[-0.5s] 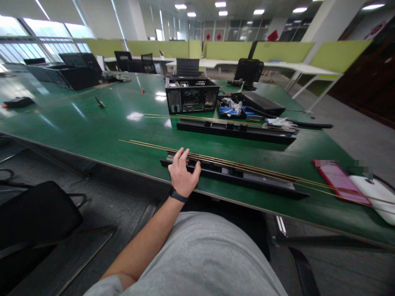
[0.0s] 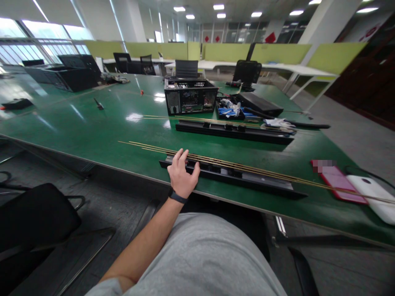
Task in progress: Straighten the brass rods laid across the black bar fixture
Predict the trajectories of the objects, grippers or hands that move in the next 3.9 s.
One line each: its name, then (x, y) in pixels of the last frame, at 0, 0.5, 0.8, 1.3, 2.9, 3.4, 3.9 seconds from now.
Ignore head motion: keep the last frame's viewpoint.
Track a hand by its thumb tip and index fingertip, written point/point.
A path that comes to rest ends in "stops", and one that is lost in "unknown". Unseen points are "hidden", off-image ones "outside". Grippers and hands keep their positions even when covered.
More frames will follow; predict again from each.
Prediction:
thin brass rod: hidden (197, 161) (179, 157) (180, 159) hidden hidden (185, 159)

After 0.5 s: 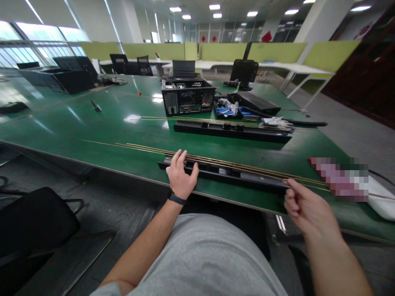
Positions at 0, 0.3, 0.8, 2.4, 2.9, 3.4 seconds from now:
thin brass rod: (196, 162) (178, 158) (179, 160) hidden hidden (184, 160)
right hand: (286, 177)/(286, 182) (259, 170)/(258, 174) (272, 170)/(271, 177) unknown

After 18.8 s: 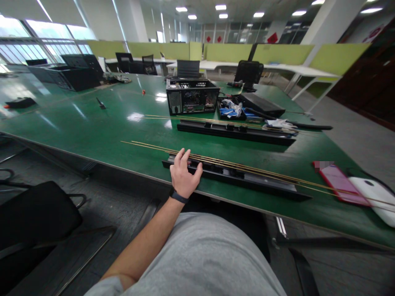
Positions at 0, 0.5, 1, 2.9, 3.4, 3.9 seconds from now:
thin brass rod: hidden hidden (213, 164) hidden hidden (200, 162)

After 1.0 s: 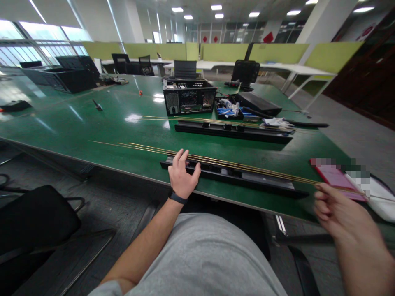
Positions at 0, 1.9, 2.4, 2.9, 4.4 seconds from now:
thin brass rod: (211, 164) hidden hidden (198, 162) (177, 157)

